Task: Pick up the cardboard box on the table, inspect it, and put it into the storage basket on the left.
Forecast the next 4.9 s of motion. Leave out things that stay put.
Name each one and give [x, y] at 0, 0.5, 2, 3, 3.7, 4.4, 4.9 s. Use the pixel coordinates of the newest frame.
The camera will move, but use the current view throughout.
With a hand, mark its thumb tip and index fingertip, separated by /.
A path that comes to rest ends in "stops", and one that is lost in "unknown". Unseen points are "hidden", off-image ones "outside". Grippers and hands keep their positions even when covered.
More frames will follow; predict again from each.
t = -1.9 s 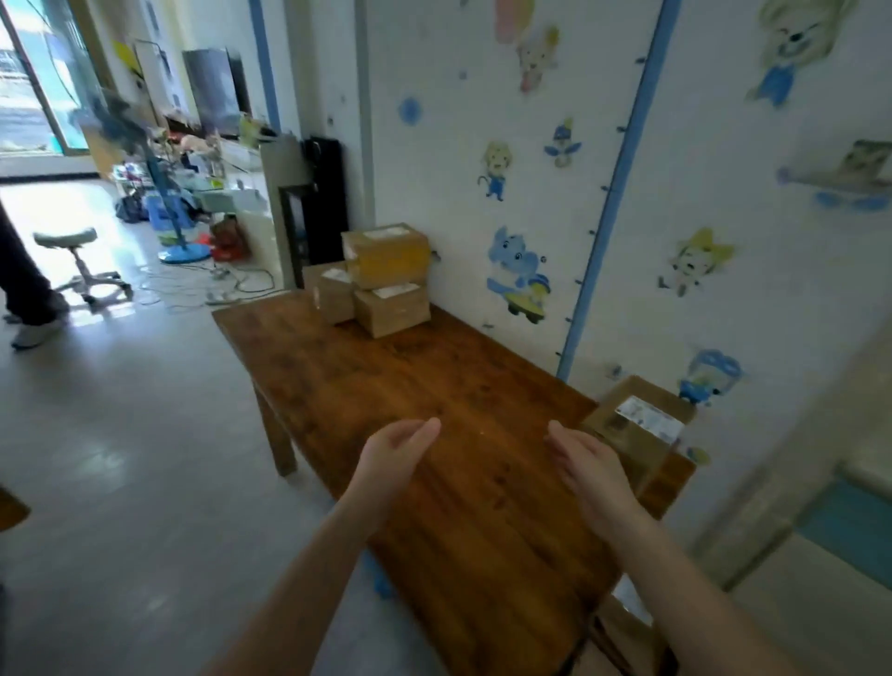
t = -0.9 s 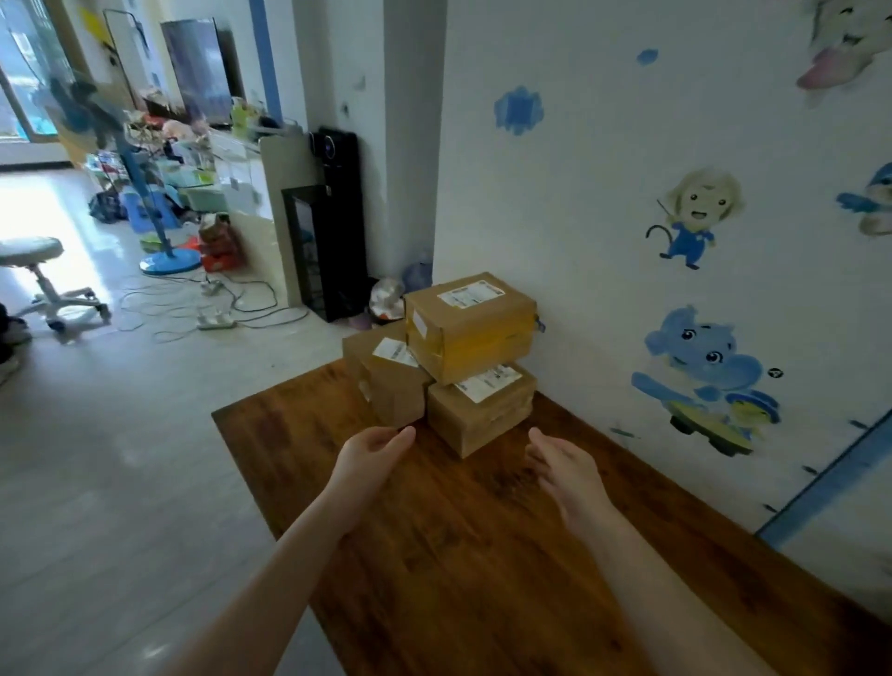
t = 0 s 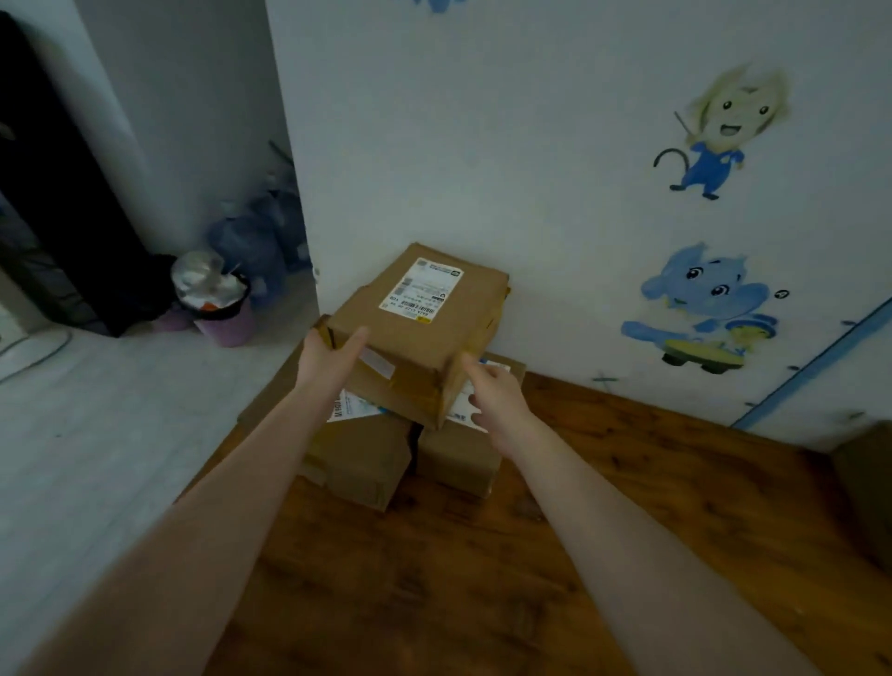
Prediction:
cardboard box with yellow tape: [417, 332] [424, 340] [710, 476] [788, 573] [769, 537] [790, 451] [795, 471]
left hand: [367, 319]/[325, 325] [383, 330]/[344, 336] [847, 563]/[741, 495] outside outside/[847, 492] outside/[785, 474] outside/[825, 456]
right hand: [462, 353]/[475, 364] [443, 356]/[463, 368] [865, 577]/[847, 521] outside outside outside outside

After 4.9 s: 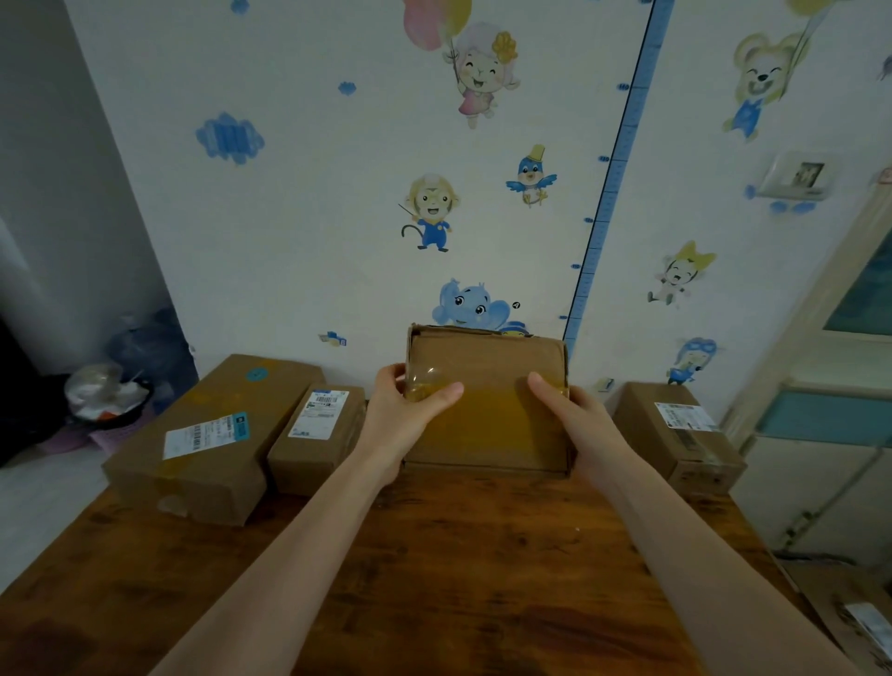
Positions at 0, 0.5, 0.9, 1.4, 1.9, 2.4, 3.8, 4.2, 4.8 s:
cardboard box with yellow tape: [488, 399] [487, 408] [484, 414] [485, 418] [485, 393] [497, 359] [485, 389] [486, 398] [476, 401]
left hand: [460, 379]/[421, 361] [460, 394]/[438, 368] [455, 403]/[432, 371] [453, 392]/[411, 364] [470, 367]/[428, 355] [468, 398]/[447, 363] [457, 365]/[425, 344] [461, 362]/[427, 338] [449, 365]/[426, 347]
right hand: [527, 376]/[536, 380] [510, 398]/[530, 374] [505, 408]/[521, 383] [508, 413]/[529, 379] [530, 393]/[532, 384] [516, 400]/[539, 380] [516, 364]/[538, 352] [514, 362]/[537, 356] [538, 337]/[540, 353]

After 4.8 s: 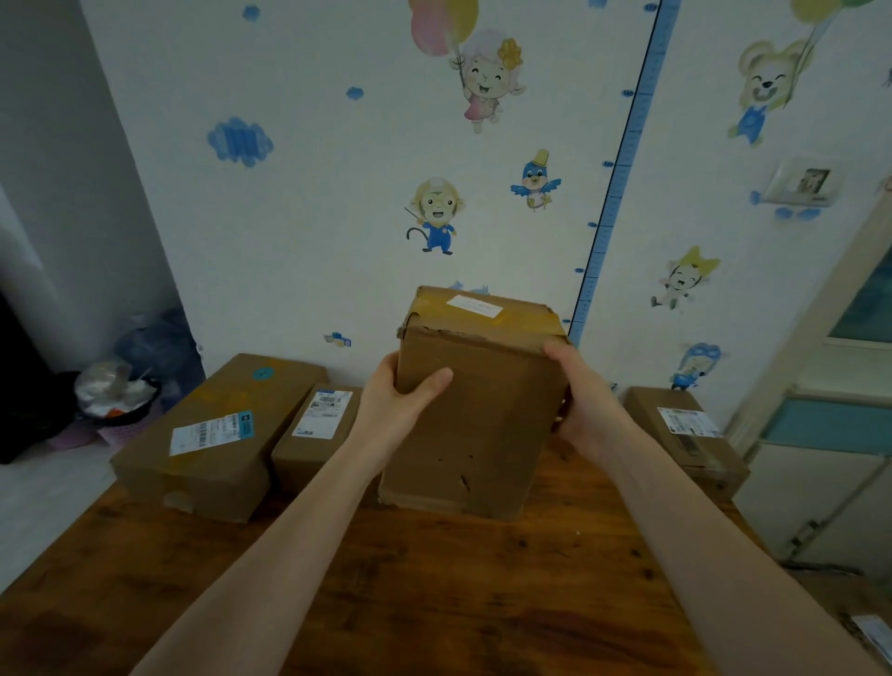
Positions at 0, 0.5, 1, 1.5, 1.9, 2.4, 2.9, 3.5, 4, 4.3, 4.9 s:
cardboard box with yellow tape: [477, 401] [490, 378] [487, 383] [466, 395] [486, 384] [492, 372] [490, 378] [496, 387] [495, 399] [495, 384] [498, 352]
left hand: [450, 366]/[428, 347] [446, 370]/[440, 360] [439, 392]/[426, 373] [432, 369]/[430, 349] [471, 392]/[438, 363] [478, 384]/[456, 367] [471, 366]/[432, 338] [470, 371]/[447, 346] [460, 359]/[448, 337] [442, 300]/[448, 339] [471, 388]/[449, 352]
right hand: [539, 339]/[541, 355] [533, 370]/[539, 377] [534, 376]/[545, 369] [540, 389]/[514, 425] [501, 401]/[513, 415] [500, 396]/[528, 388] [513, 370]/[536, 359] [511, 378]/[531, 365] [520, 368]/[531, 361] [571, 326]/[542, 353] [520, 385]/[534, 372]

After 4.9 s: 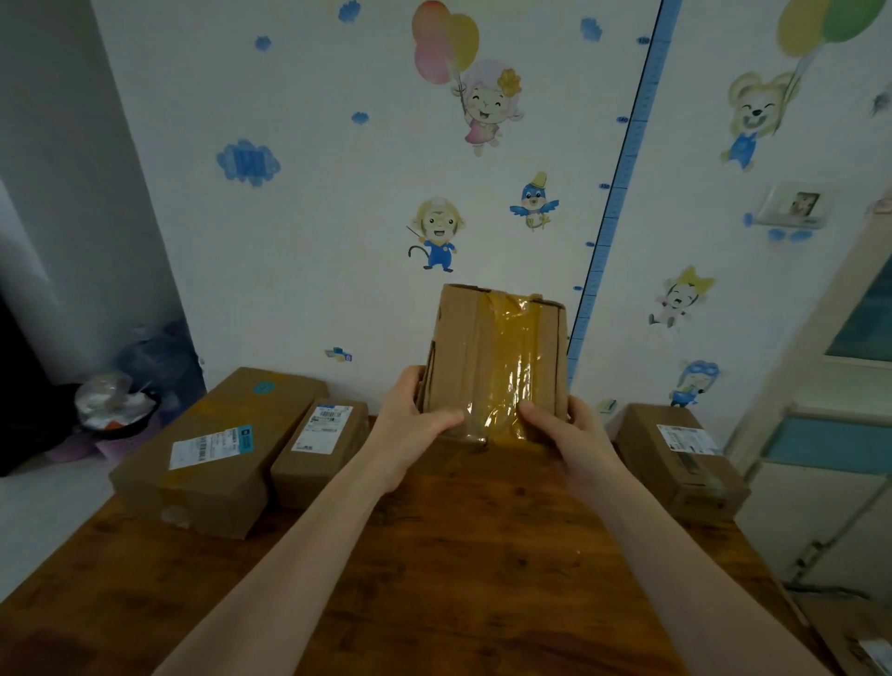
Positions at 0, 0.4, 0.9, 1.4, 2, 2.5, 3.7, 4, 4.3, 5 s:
cardboard box with yellow tape: [496, 369] [490, 377] [486, 414] [483, 416] [484, 405] [473, 389] [461, 412] [449, 413] [449, 416] [505, 454]
left hand: [470, 405]/[448, 369] [464, 384]/[437, 358] [469, 386]/[451, 369] [438, 383]/[451, 393] [459, 396]/[444, 383] [414, 373]/[407, 341] [412, 403]/[412, 407] [425, 406]/[402, 405] [440, 433]/[404, 407] [500, 464]/[458, 442]
right hand: [518, 402]/[532, 389] [508, 403]/[529, 381] [553, 357]/[532, 381] [540, 378]/[530, 388] [515, 405]/[522, 416] [523, 389]/[513, 417] [519, 417]/[525, 397] [506, 417]/[513, 395] [502, 421]/[510, 401] [540, 463]/[568, 437]

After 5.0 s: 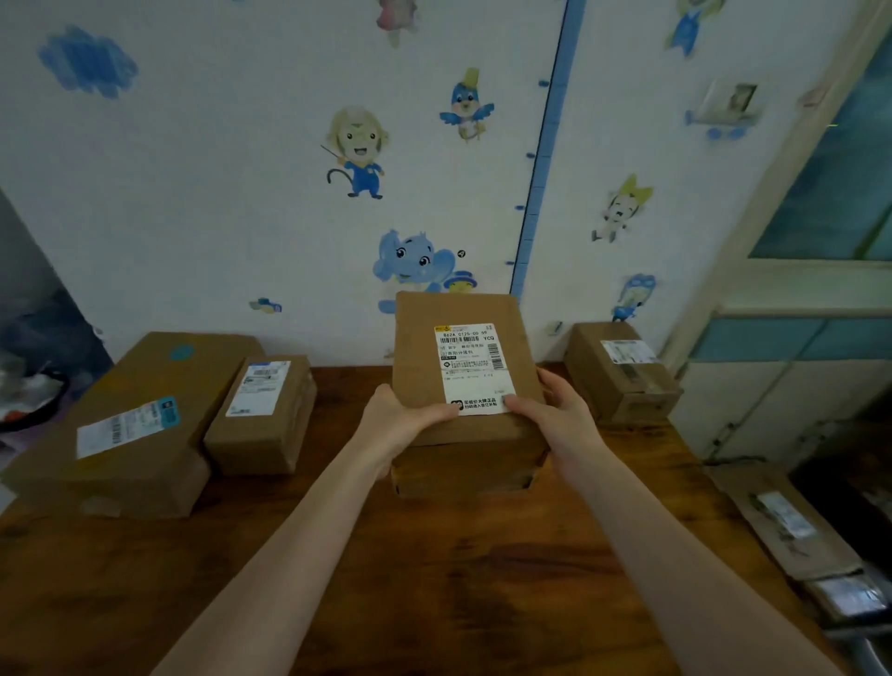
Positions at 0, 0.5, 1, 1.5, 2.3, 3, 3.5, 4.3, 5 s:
cardboard box with yellow tape: [464, 392] [691, 413] [823, 409] outside [879, 422] [795, 478] [767, 518] [725, 557] [737, 567]
left hand: [460, 403]/[412, 385] [660, 421]/[592, 403] [799, 421]/[725, 398] outside/[835, 380] [888, 448]/[823, 435] [822, 502]/[773, 495] [796, 538]/[760, 538] [744, 577]/[719, 583] [693, 524]/[673, 529]
right hand: [501, 396]/[527, 366] [706, 414]/[716, 378] [847, 420]/[853, 392] outside outside [836, 490]/[817, 478] [808, 527]/[786, 515] [775, 562]/[769, 563] [784, 579]/[788, 597]

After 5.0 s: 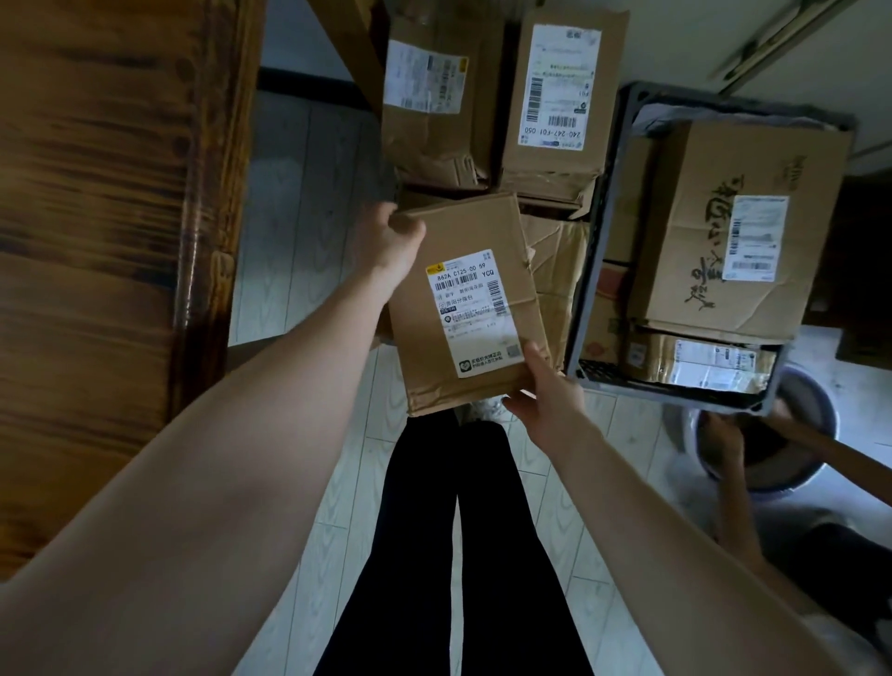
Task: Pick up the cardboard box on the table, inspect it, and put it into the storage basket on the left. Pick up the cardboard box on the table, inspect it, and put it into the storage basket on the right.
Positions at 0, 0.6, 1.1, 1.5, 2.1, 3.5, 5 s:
cardboard box with yellow tape: [466, 304] [487, 274] [484, 266] [486, 262] [485, 268] [183, 661] hidden
left hand: [427, 217]/[404, 213] [389, 242]/[362, 263] [386, 266]/[399, 281] [391, 256]/[404, 269] [390, 270]/[405, 288] unknown
right hand: [517, 348]/[512, 366] [571, 270]/[577, 266] [569, 283]/[572, 264] [572, 281]/[571, 261] [566, 287]/[567, 273] unknown

